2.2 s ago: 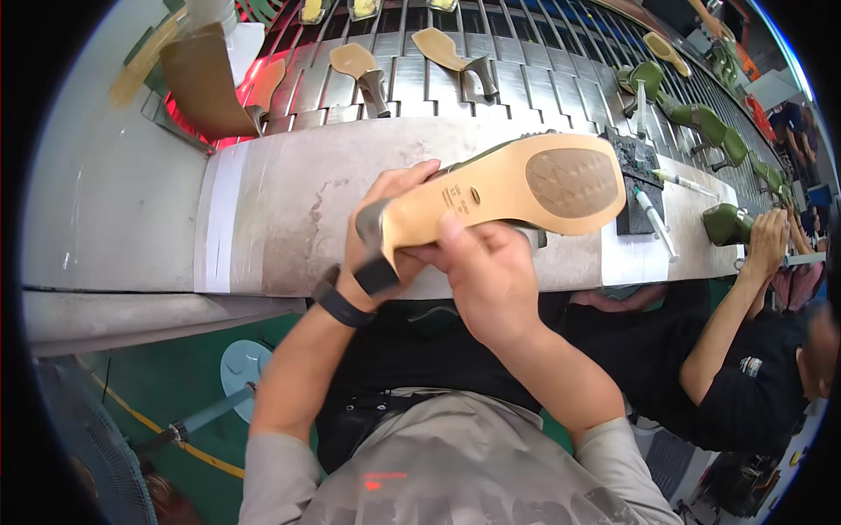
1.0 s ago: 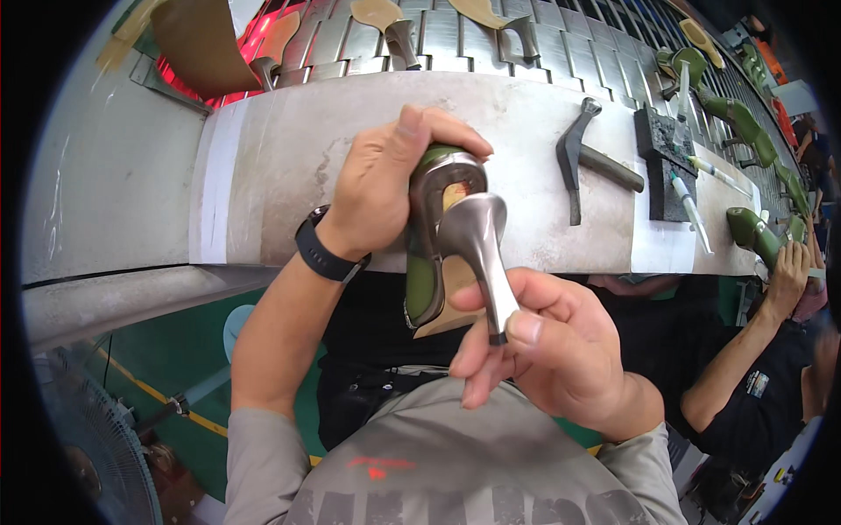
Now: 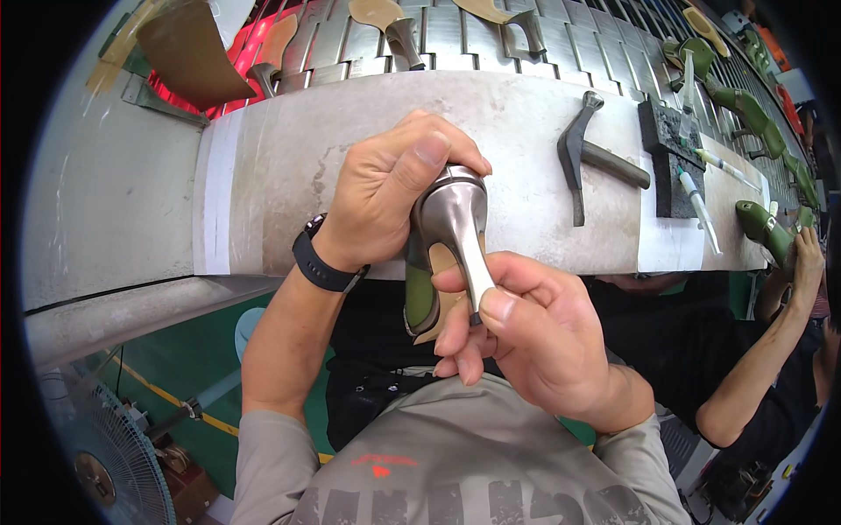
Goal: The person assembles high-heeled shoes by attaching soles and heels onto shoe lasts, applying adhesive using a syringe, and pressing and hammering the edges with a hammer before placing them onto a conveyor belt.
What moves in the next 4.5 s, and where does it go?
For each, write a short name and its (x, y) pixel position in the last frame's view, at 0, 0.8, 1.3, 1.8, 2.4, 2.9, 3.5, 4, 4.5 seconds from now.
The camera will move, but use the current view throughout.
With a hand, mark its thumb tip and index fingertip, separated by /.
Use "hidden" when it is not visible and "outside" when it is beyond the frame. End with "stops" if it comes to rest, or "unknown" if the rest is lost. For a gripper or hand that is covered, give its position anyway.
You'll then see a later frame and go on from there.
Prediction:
green shoe last with silver upper: (420, 260) (441, 221) (440, 222) (429, 222) (431, 227) (434, 223) (388, 170) (405, 175) (403, 179)
tan sole with metallic high heel: (453, 262) (487, 206) (486, 201) (476, 199) (476, 194) (476, 188) (420, 152) (418, 207) (400, 235)
left hand: (441, 135)/(479, 170) (504, 82)/(497, 106) (496, 73)/(496, 108) (470, 70)/(484, 78) (445, 53)/(470, 81) (447, 43)/(465, 101) (401, 200)/(354, 133) (419, 232)/(389, 168) (418, 231)/(368, 181)
right hand: (482, 288)/(439, 281) (506, 135)/(512, 173) (486, 120)/(515, 155) (448, 152)/(477, 148) (464, 201)/(461, 173) (458, 187)/(456, 168) (430, 178)/(429, 109) (417, 224)/(410, 152) (421, 201)/(413, 154)

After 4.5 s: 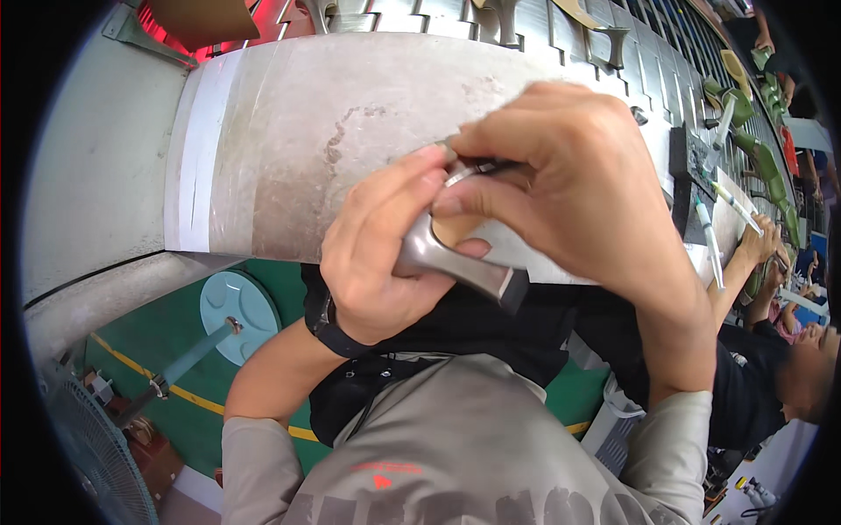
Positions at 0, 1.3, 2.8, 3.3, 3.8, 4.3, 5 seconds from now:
green shoe last with silver upper: (470, 168) (470, 157) (515, 145) (417, 174) (465, 160) (474, 153) (453, 143)
tan sole with metallic high heel: (456, 234) (496, 241) (533, 192) (375, 212) (457, 208) (474, 208) (459, 211)
clear adhesive syringe: (724, 122) (724, 122) (724, 122) (724, 122) (701, 146) (603, 232) (512, 218)
left hand: (472, 230)/(439, 167) (485, 245)/(486, 159) (477, 248)/(502, 144) (313, 185)/(312, 125) (408, 200)/(352, 131) (415, 196)/(382, 103) (410, 203)/(373, 107)
right hand: (483, 197)/(483, 141) (505, 197)/(525, 161) (609, 184)/(640, 142) (698, 294)/(698, 281) (741, 132)/(741, 141) (660, 359)/(623, 235) (577, 313)/(548, 237)

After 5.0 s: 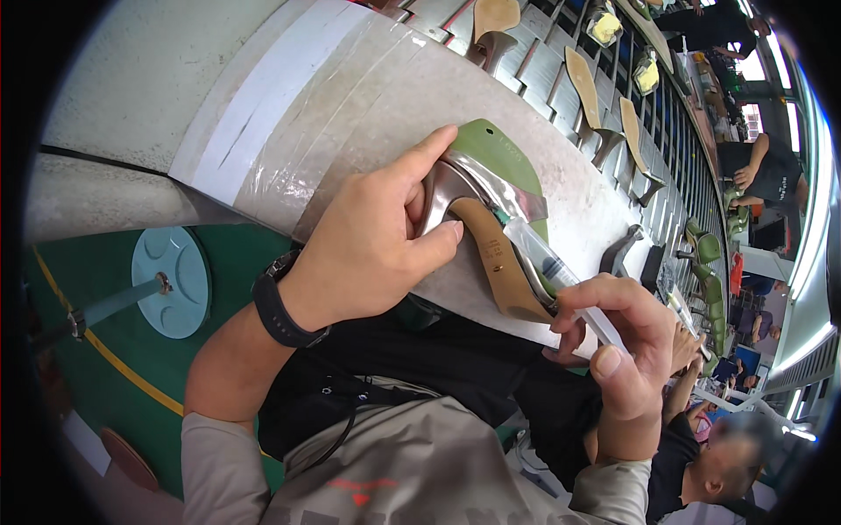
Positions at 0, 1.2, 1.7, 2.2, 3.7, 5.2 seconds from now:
green shoe last with silver upper: (506, 190) (496, 181) (490, 183) (485, 182) (470, 175) (455, 193)
tan sole with metallic high heel: (489, 249) (470, 243) (463, 245) (458, 243) (442, 236) (398, 220)
clear adhesive syringe: (555, 269) (534, 264) (535, 281) (535, 294) (522, 299) (560, 309)
left hand: (449, 228)/(445, 127) (435, 239)/(455, 129) (425, 246)/(447, 125) (415, 252)/(436, 122) (412, 246)/(418, 113) (388, 245)/(401, 106)
right hand: (591, 350)/(562, 291) (571, 357)/(548, 283) (559, 364)/(552, 301) (563, 392)/(555, 312) (526, 391)/(524, 317) (608, 420)/(582, 334)

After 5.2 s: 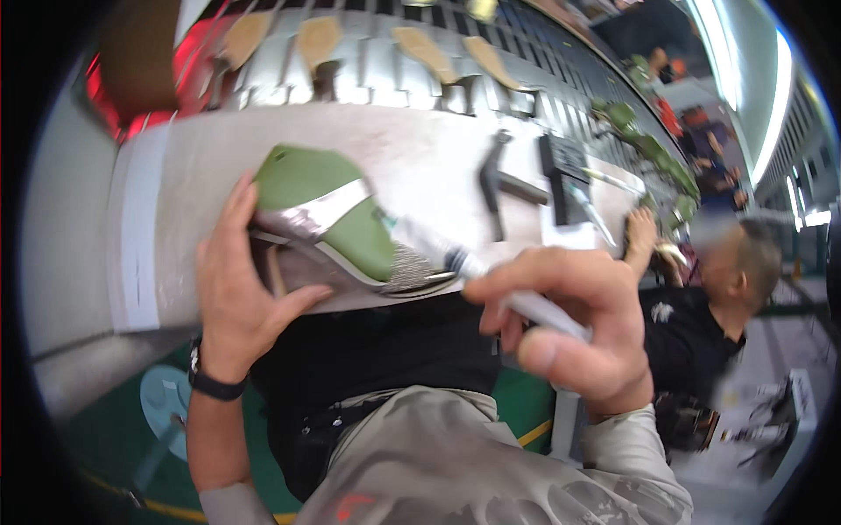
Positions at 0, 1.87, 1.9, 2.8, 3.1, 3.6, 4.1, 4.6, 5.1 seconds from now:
green shoe last with silver upper: (335, 217) (422, 217) (437, 220) (399, 198) (400, 196) (381, 243) (436, 372) (433, 357) (436, 352)
tan sole with metallic high heel: (305, 265) (435, 252) (458, 238) (430, 181) (433, 181) (418, 231) (462, 378) stops
clear adhesive syringe: (463, 262) (612, 183) stops
left hand: (313, 286)/(252, 180) (431, 294)/(394, 225) (445, 297)/(410, 231) (381, 106)/(422, 159) (392, 108)/(423, 163) (356, 145)/(420, 178) (432, 356)/(445, 339) (437, 363)/(434, 337) (449, 362)/(431, 335)
right hand: (522, 347)/(481, 277) (556, 236)/(504, 213) (564, 222)/(509, 204) (534, 192)/(508, 244) (520, 194)/(505, 249) (524, 208)/(484, 204) (458, 410)/(419, 381) (445, 426)/(412, 387) (438, 426)/(413, 373)

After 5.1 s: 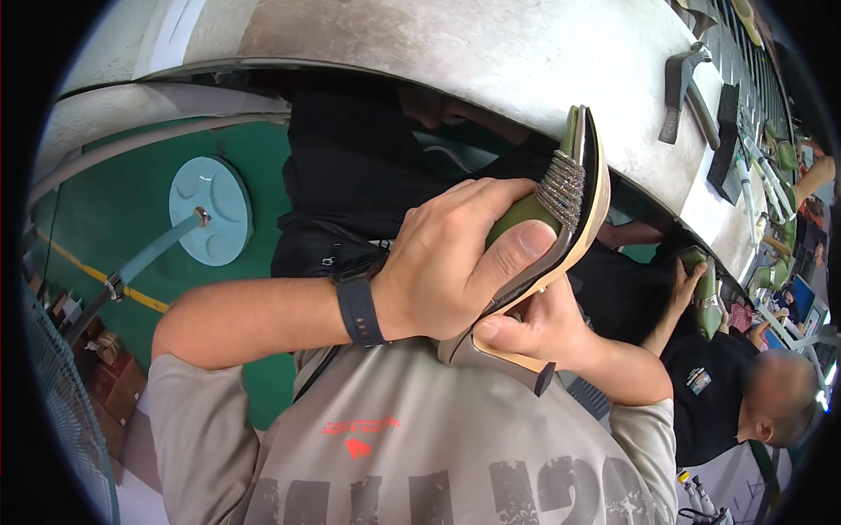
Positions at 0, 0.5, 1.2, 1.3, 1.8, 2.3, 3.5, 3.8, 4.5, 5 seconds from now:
green shoe last with silver upper: (528, 220) (522, 233) (545, 250) (544, 249) (548, 229) (545, 17) (571, 11) (560, 16) (584, 21) (576, 24)
tan sole with metallic high heel: (545, 278) (539, 282) (544, 322) (544, 321) (556, 289) (537, 61) (569, 63) (562, 59) (563, 99) (575, 73)
cobbler's hammer: (683, 81) (683, 81) (683, 81) (683, 81) (683, 81) (683, 81) (683, 81) (668, 111) (646, 182) (705, 161)
left hand: (552, 235)/(529, 196) (540, 239)/(524, 185) (516, 335)/(530, 175) (513, 339)/(529, 174) (518, 334)/(539, 149) (509, 65)/outside (559, 45)/outside outside (562, 4)/outside (582, 55)/outside
right hand: (476, 324)/(477, 237) (486, 318)/(491, 231) (530, 324)/(504, 233) (532, 327)/(506, 229) (509, 313)/(508, 201) (588, 81)/(655, 12) (701, 120)/(702, 77) (667, 99)/(676, 65) (578, 156)/(608, 97) (677, 128)/(678, 89)

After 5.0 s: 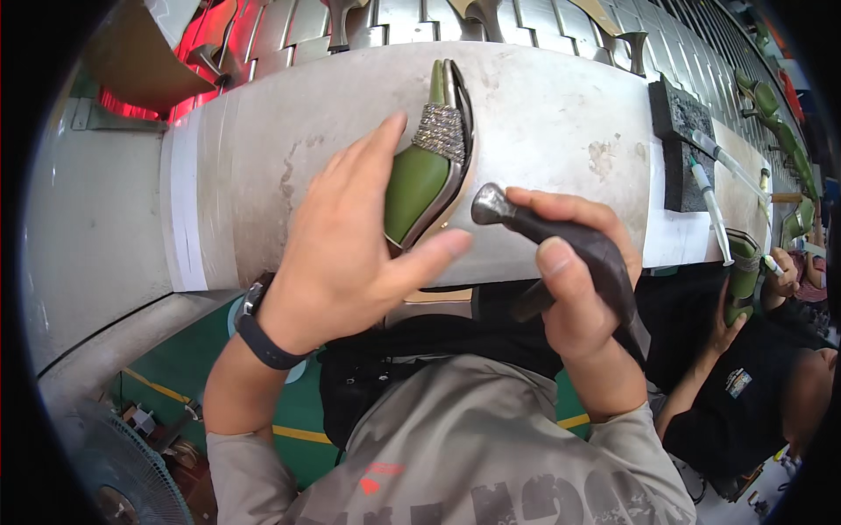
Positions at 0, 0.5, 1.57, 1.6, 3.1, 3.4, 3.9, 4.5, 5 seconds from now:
green shoe last with silver upper: (418, 190) (423, 173) (437, 189) (438, 189) (455, 195) (456, 196) (453, 184) (225, 136) (356, 220)
tan sole with metallic high heel: (431, 243) (438, 217) (464, 184) (466, 182) (472, 141) (473, 188) (473, 169) (315, 107) (538, 211)
cobbler's hammer: (585, 260) (569, 254) (569, 235) (573, 231) (576, 104) (566, 284) (569, 220) (599, 135) hidden
left hand: (438, 215)/(407, 112) (439, 207)/(420, 72) (427, 229)/(438, 90) (428, 230)/(438, 90) (453, 230)/(448, 83) (456, 226)/(450, 83) (452, 228)/(439, 108) (413, 150)/outside (533, 225)/(560, 76)
right hand: (535, 249)/(533, 196) (489, 236)/(499, 189) (507, 255)/(515, 194) (513, 248)/(519, 186) (541, 150)/(518, 129) (496, 281)/(497, 229) (523, 239)/(526, 185) (551, 98)/(536, 92) outside/(683, 381)

